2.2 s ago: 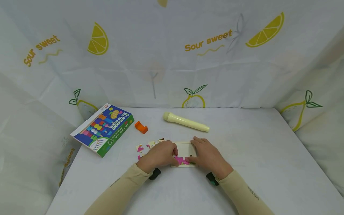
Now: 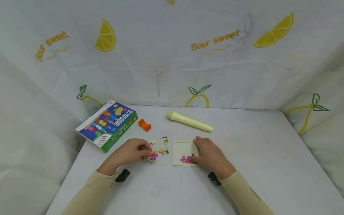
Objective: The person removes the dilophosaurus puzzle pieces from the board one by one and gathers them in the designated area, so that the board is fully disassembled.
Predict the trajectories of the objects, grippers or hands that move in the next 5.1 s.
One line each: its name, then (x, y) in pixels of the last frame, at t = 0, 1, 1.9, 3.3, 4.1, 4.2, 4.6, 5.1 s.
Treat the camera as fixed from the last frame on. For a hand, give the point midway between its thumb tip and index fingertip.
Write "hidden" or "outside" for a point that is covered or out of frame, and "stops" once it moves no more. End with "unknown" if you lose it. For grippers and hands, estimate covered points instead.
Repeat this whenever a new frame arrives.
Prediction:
pink and green puzzle piece: (152, 157) (139, 165) stops
mostly pink puzzle piece: (185, 159) (185, 159) (185, 159) (189, 159) (189, 160) (188, 159) (169, 157) (153, 164)
left hand: (155, 154) (148, 157) (189, 162) (189, 161) (190, 158) (189, 157) (171, 155) (154, 163)

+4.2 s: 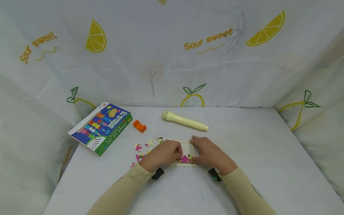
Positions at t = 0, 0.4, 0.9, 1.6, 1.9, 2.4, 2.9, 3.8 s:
mostly pink puzzle piece: (184, 159) (164, 158) (148, 166) (144, 166) (144, 166) (144, 166) (144, 166) hidden
left hand: (185, 157) (166, 156) (150, 165) (161, 156) (186, 156) (195, 161) (194, 160) (191, 153)

